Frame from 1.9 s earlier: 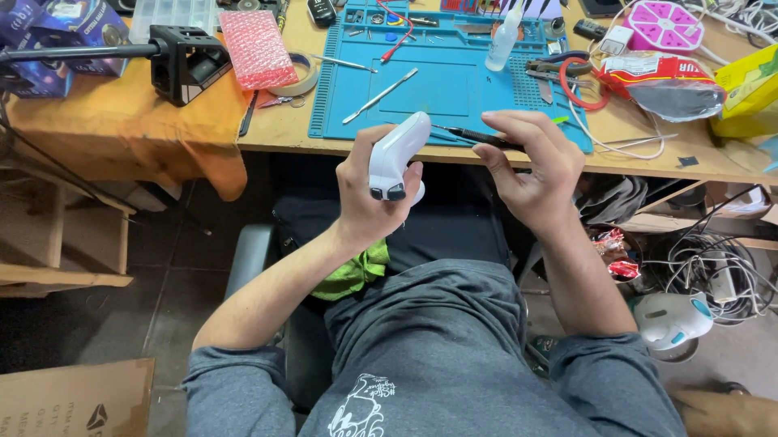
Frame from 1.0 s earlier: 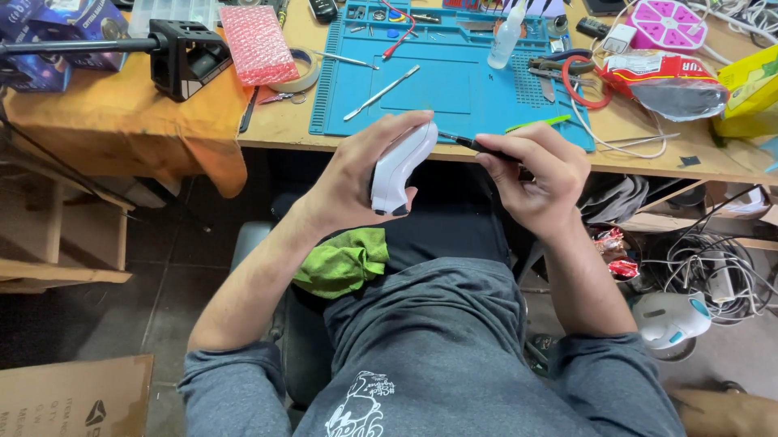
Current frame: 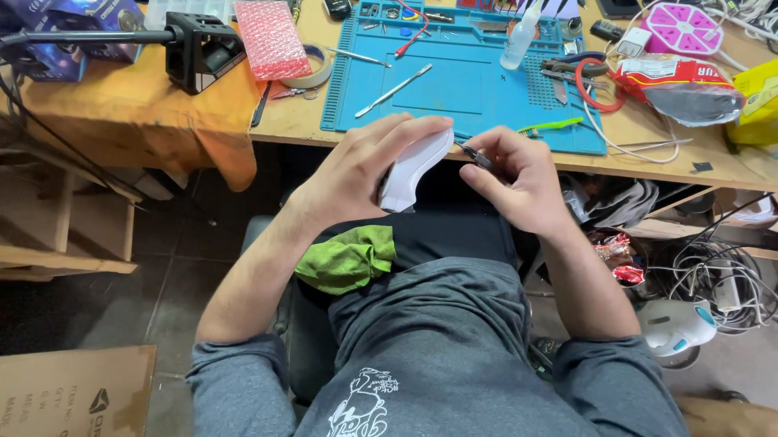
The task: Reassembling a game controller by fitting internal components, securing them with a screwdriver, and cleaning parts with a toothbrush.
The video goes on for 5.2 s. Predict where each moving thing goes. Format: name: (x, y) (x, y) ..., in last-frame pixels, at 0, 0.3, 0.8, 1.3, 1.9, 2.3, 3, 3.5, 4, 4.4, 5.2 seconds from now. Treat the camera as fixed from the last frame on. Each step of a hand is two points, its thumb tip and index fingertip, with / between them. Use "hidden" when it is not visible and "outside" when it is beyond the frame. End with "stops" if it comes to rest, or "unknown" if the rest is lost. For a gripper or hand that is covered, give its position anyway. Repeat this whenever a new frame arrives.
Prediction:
white game controller: (412, 169) (415, 172) (412, 168) (414, 169) (415, 168) (411, 169) (411, 166) (412, 174) (407, 174) (412, 173) (399, 143)
black precision screwdriver: (485, 161) (480, 157) (476, 154) (476, 156) (477, 152) (478, 160) (489, 161) (470, 161) (491, 171) (489, 167) (527, 132)
left hand: (415, 186)/(456, 121) (411, 186)/(455, 127) (410, 187)/(454, 123) (414, 189)/(460, 123) (416, 188)/(459, 119) (411, 189)/(456, 122) (410, 185)/(455, 116) (407, 182)/(454, 130) (403, 187)/(450, 132) (406, 186)/(452, 129) (406, 173)/(415, 96)
right hand: (467, 167)/(466, 152) (475, 161)/(474, 141) (471, 155)/(469, 141) (470, 156)/(478, 149) (474, 150)/(481, 149) (463, 167)/(470, 150) (466, 156)/(481, 131) (474, 158)/(465, 157) (469, 161)/(474, 155) (471, 159)/(477, 151) (507, 119)/(506, 122)

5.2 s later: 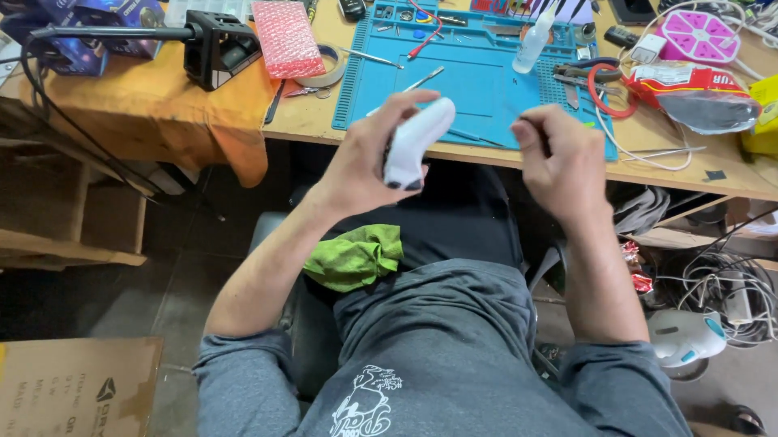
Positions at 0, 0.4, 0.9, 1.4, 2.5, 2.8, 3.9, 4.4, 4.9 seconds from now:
white game controller: (413, 143) (405, 157) (396, 147) (395, 145) (400, 152) (404, 153) (410, 160) stops
black precision screwdriver: (541, 136) (560, 91) (526, 79) (535, 86) (488, 229) (482, 182) (512, 166) (475, 178) (465, 179)
left hand: (420, 174)/(431, 97) (419, 130)/(429, 95) (390, 105)/(418, 100) (385, 108)/(404, 102) (386, 107)/(401, 119) (388, 109)/(402, 113) (400, 115)/(412, 126) stops
right hand: (521, 122)/(520, 126) (544, 93)/(545, 89) (516, 79)/(523, 82) (509, 78)/(510, 83) (452, 194)/(444, 186) (475, 187)/(479, 175) (487, 171)/(488, 154) (461, 189)/(516, 160) (452, 194)/(502, 161)

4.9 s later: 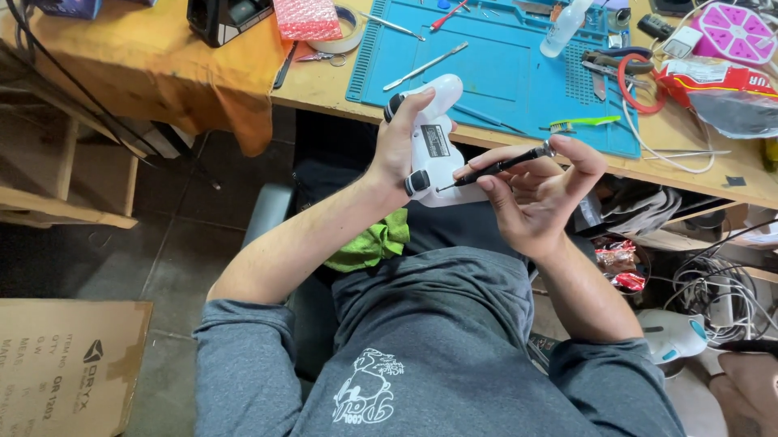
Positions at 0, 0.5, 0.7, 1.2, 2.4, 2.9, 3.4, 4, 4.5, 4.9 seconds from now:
white game controller: (435, 142) (435, 143) (435, 145) (424, 140) (398, 131) (397, 130) (400, 113) (410, 121) stops
black precision screwdriver: (501, 165) (494, 180) (493, 178) (482, 185) (431, 189) (436, 191) (420, 188) (427, 199) (416, 198) (419, 195)
left hand: (429, 92)/(440, 100) (434, 94)/(439, 109) (441, 98)/(441, 115) (445, 101)/(434, 112) (436, 98)/(413, 88) (437, 96)/(407, 84) (439, 97)/(405, 65) (452, 119)/(427, 74) (456, 123)/(434, 79) (455, 123)/(432, 80)
right hand: (483, 181)/(546, 149) (477, 191)/(543, 166) (473, 191)/(527, 162) (476, 178)/(471, 174) (455, 191)/(438, 181) (435, 194)/(430, 182) (421, 193)/(418, 189) (410, 205)/(420, 194) (419, 203)/(407, 212) (417, 201)/(412, 191)

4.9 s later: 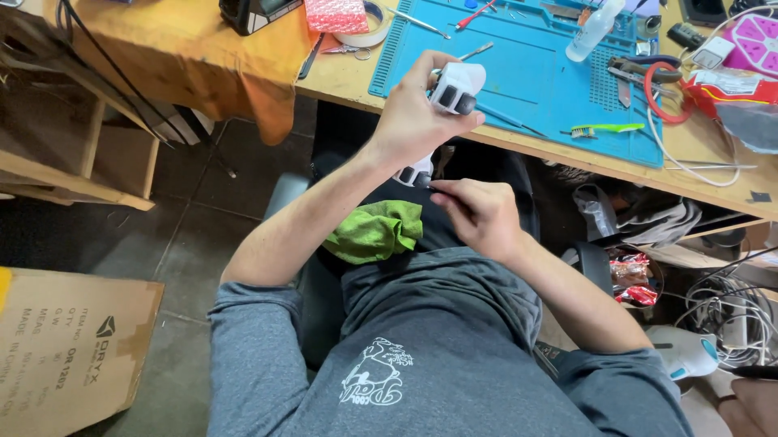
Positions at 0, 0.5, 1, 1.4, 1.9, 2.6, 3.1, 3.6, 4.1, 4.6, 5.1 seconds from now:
black precision screwdriver: (438, 189) (439, 188) (435, 189) (445, 198) (436, 194) (452, 194) (431, 201) (452, 198) (435, 195) (439, 198) (432, 203)
left hand: (479, 120)/(459, 76) (477, 119)/(456, 80) (480, 120)/(457, 82) (478, 115)/(458, 71) (485, 122)/(463, 69) (480, 123)/(458, 76) (482, 127)/(464, 83) (481, 126)/(457, 82) (480, 125)/(451, 95) (475, 118)/(455, 79) (481, 133)/(462, 93)
right hand: (436, 196)/(431, 185) (437, 198)/(444, 194) (440, 198)/(440, 189) (430, 207)/(447, 197) (435, 201)/(439, 199) (436, 200)/(447, 192) (432, 197)/(431, 203) (434, 199)/(438, 199) (438, 197)/(440, 191) (428, 204)/(442, 198) (430, 206)/(430, 203)

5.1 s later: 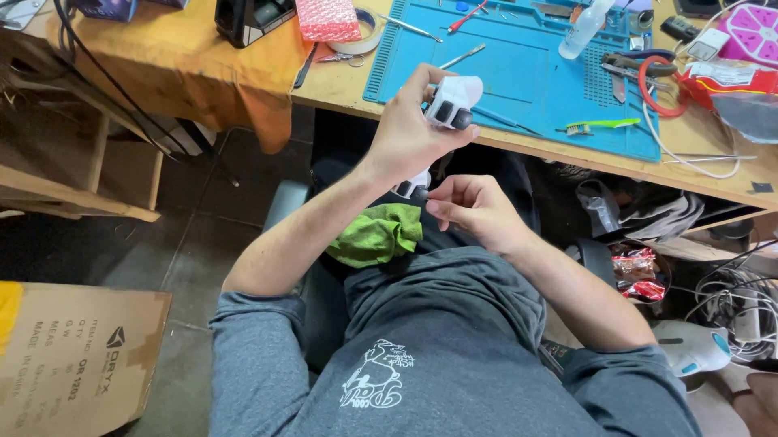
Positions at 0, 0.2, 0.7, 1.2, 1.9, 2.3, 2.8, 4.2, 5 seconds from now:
white game controller: (438, 127) (429, 122) (438, 126) (441, 124) (427, 113) (412, 115) (421, 123) (450, 104) (439, 102)
black precision screwdriver: (430, 203) (451, 201) (443, 201) (452, 201) (586, 59) (567, 59) (534, 181) (558, 177) (638, 162)
left hand: (475, 132)/(455, 93) (470, 117)/(443, 88) (476, 127)/(453, 88) (479, 130)/(461, 83) (442, 74)/(461, 84) (407, 72)/(453, 79) (420, 84)/(458, 79) (475, 116)/(492, 97) (471, 132)/(468, 59)
right hand: (428, 206)/(428, 204) (432, 204)/(441, 199) (436, 203)/(440, 198) (434, 203)/(441, 196) (565, 69)/(574, 64) (561, 65)/(573, 76) (498, 180)/(496, 176) (535, 161)/(542, 133) (630, 151)/(610, 153)

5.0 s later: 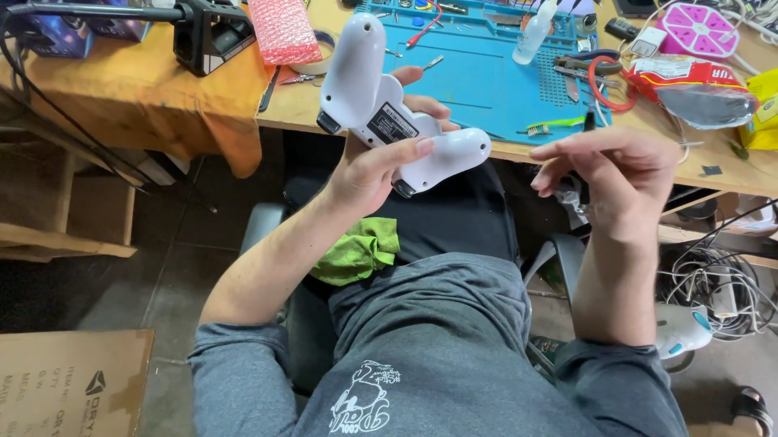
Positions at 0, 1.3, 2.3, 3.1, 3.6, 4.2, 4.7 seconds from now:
white game controller: (394, 117) (397, 136) (401, 164) (403, 199) (399, 205) (415, 200) (412, 182)
black precision screwdriver: (586, 158) (513, 159) (518, 155) (523, 172) (511, 177) (477, 148) (461, 147)
left hand: (426, 142)/(418, 74) (445, 149)/(443, 124) (450, 156)/(415, 135) (439, 172)/(440, 153) (429, 183)/(453, 142) (446, 188)/(457, 137) (435, 166)/(444, 123)
right hand: (577, 148)/(560, 152) (519, 156)/(513, 150) (519, 152)/(515, 141) (503, 161)/(512, 150) (505, 163)/(503, 161) (475, 158)/(483, 141) (464, 155)/(466, 143)

